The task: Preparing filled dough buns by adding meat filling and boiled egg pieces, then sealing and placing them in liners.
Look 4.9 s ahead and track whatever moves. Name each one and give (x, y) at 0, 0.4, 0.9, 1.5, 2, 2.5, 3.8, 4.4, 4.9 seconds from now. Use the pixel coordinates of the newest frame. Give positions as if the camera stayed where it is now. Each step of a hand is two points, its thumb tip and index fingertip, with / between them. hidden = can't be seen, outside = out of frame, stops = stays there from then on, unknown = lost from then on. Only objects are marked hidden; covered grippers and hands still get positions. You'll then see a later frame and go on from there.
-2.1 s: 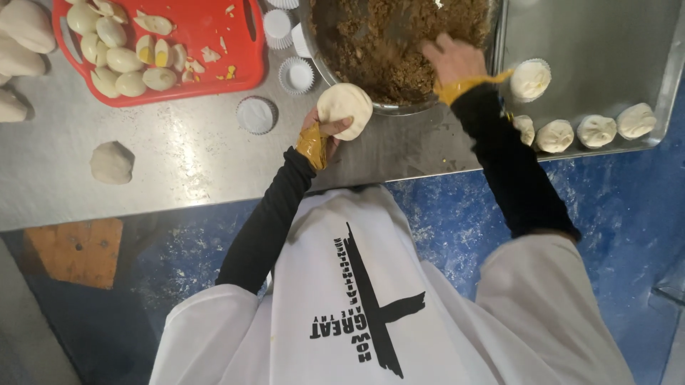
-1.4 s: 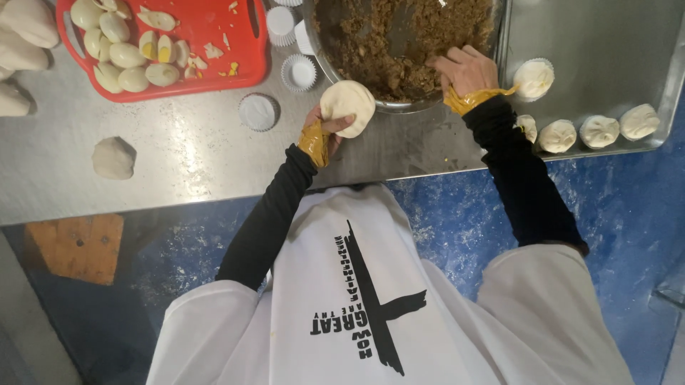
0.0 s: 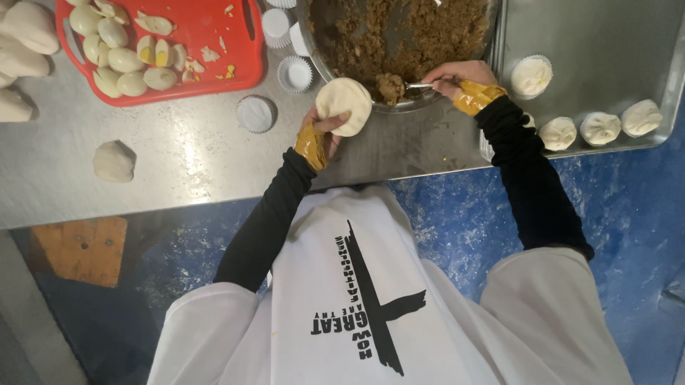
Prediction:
white dough bun: (344, 106) (353, 81) (381, 48) (371, 63) (356, 71) (328, 88) (328, 88) (355, 63) (363, 58)
metal spoon: (409, 87) (424, 55) (401, 68) (414, 66) (386, 83) (403, 60) (394, 75) (389, 72) (376, 75)
left hand: (343, 115)/(340, 94) (333, 66)/(349, 68) (371, 43)/(374, 32) (371, 69)/(365, 42) (355, 80)/(350, 51) (325, 92)/(322, 69) (313, 83)/(323, 67) (338, 49)/(349, 40) (363, 56)/(352, 30)
right hand: (435, 85)/(426, 79) (453, 64)/(446, 56) (417, 97)/(413, 79) (437, 92)/(433, 83) (410, 107)/(406, 93) (425, 78)/(423, 61) (423, 76)/(413, 72) (406, 105)/(402, 80) (392, 110)/(389, 89)

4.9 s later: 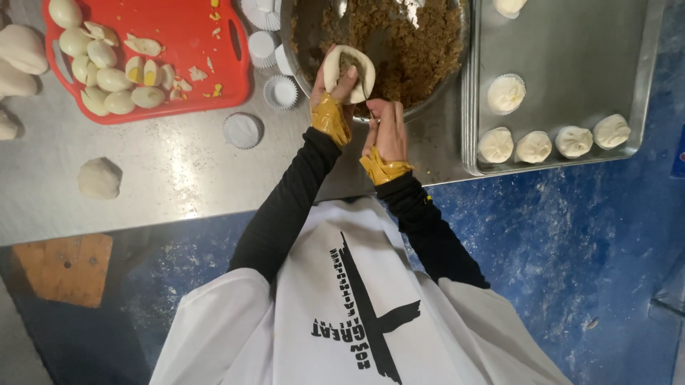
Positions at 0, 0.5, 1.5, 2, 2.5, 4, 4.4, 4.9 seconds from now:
white dough bun: (349, 74) (349, 78) (293, 125) (196, 180) (124, 229) (97, 193) (103, 191) (86, 192)
metal spoon: (362, 90) (380, 97) (390, 93) stops
boiled egg wedge: (134, 70) (134, 70) (134, 70) (134, 70) (134, 70) (77, 185) (95, 178) (57, 204)
left hand: (349, 72)/(338, 47) (350, 79)/(341, 52) (283, 121)/(286, 95) (201, 182)/(182, 157) (116, 231)/(113, 208) (92, 188)/(100, 162) (99, 195)/(92, 164) (88, 181)/(95, 155)
right hand: (377, 123)/(373, 103) (399, 127)/(394, 111) (402, 94)/(399, 84) (213, 161)/(208, 155) (154, 64)/(159, 57) (87, 188)/(71, 178) (105, 175)/(95, 169) (80, 204)/(63, 201)

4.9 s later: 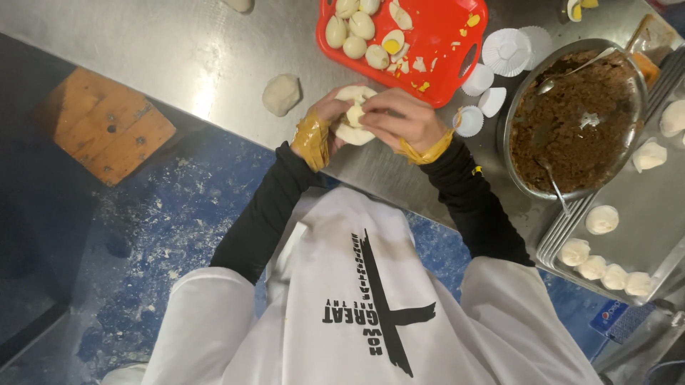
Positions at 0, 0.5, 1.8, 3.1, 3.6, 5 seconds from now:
white dough bun: (354, 114) (361, 118) (377, 130) (374, 114) (373, 120) (375, 128)
left hand: (347, 103)/(362, 86) (366, 119)/(372, 90) (382, 123)/(390, 104) (377, 118)/(376, 93) (374, 128)/(378, 103) (362, 86)/(385, 115)
right hand: (366, 127)/(366, 117) (374, 120)/(369, 106) (398, 128)/(398, 115) (393, 129)/(403, 121) (388, 126)/(397, 103) (383, 134)/(397, 116)

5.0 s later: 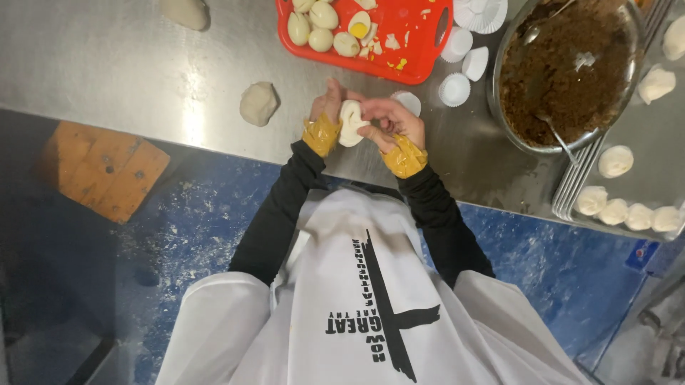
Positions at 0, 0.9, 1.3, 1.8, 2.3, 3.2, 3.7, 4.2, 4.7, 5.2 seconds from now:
white dough bun: (351, 123) (352, 199) (352, 180) (395, 110) (398, 120) (404, 137) (551, 186) (612, 194) (606, 196) (605, 174)
stack of white paper liners: (406, 104) (406, 104) (406, 104) (406, 104) (380, 109) (383, 122) (383, 138) (403, 146) (411, 147) (408, 150)
single white paper liner: hidden hidden hidden hidden hidden (393, 157) (538, 193) (603, 190) (598, 194) (596, 188)
left hand: (327, 81)/(363, 103) (337, 154)/(373, 181) (335, 141)/(369, 154) (328, 132)/(343, 133) (373, 138)/(361, 91) (379, 123)/(379, 117) (379, 127)/(371, 124) (394, 137)/(383, 126) (402, 139)/(390, 130) (398, 144)/(387, 133)
right hand: (359, 129)/(370, 107) (363, 208)/(366, 203) (362, 192)/(360, 181) (393, 117)/(408, 102) (405, 125)/(397, 104) (427, 142)/(420, 129) (572, 203)/(559, 196) (602, 206)/(640, 205) (600, 193)/(620, 186) (618, 190)/(634, 189)

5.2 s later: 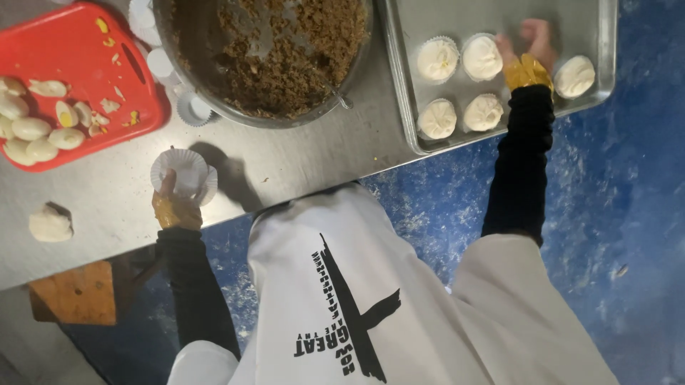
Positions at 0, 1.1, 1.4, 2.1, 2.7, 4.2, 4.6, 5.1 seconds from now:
stack of white paper liners: (180, 174) (148, 169) (143, 159) (113, 164) (134, 177) stops
white dough piece: (50, 224) (50, 224) (50, 224) (59, 203) (51, 196) (164, 188) (189, 196) (176, 218)
left hand: (168, 174)/(174, 163) (107, 155)/(129, 139) (129, 165)/(116, 144) (63, 203)/(50, 199) (34, 200)/(58, 183) (133, 185)/(178, 169) (154, 184)/(194, 175) (140, 226)/(165, 178)
right hand: (497, 43)/(522, 27) (167, 153)/(172, 146) (165, 146)/(173, 130) (118, 165)/(116, 148) (63, 187)/(62, 170) (181, 256)/(163, 182) (173, 197)/(178, 151) (183, 207)/(186, 192)

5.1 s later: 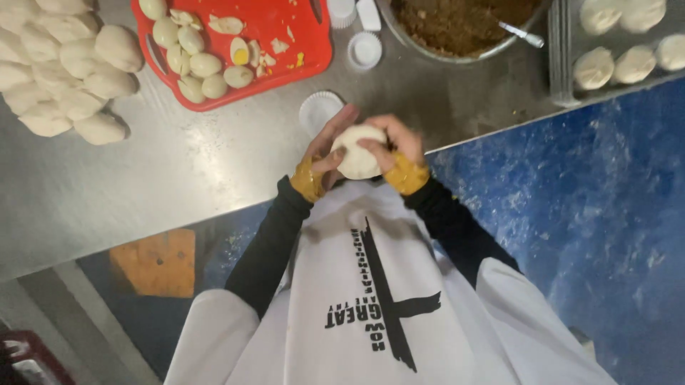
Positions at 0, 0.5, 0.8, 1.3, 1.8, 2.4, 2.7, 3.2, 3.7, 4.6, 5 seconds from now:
metal spoon: (518, 32) (518, 32) (518, 32) (518, 32) (473, 41) hidden hidden hidden (464, 38) (423, 23) (433, 19)
white dough piece: (359, 151) (386, 119) (393, 113) (417, 119) (408, 107) (391, 101) (393, 88) (395, 89) (394, 88) (399, 22) (397, 24)
left hand: (340, 150)/(347, 110) (368, 109)/(384, 103) (393, 121)/(392, 100) (411, 121)/(408, 100) (413, 115)/(401, 93) (393, 108)/(386, 87) (397, 97)/(395, 73) (399, 97)/(395, 75) (399, 96)/(394, 74) (371, 17)/(386, 8) (382, 24)/(382, 4)
right hand: (363, 142)/(368, 126) (397, 108)/(397, 95) (395, 112)/(398, 87) (411, 104)/(408, 88) (470, 48)/(494, 26) outside (481, 3)/outside (475, 29)/(469, 17) (493, 33)/(478, 25) (460, 30)/(449, 14) (469, 19)/(463, 10)

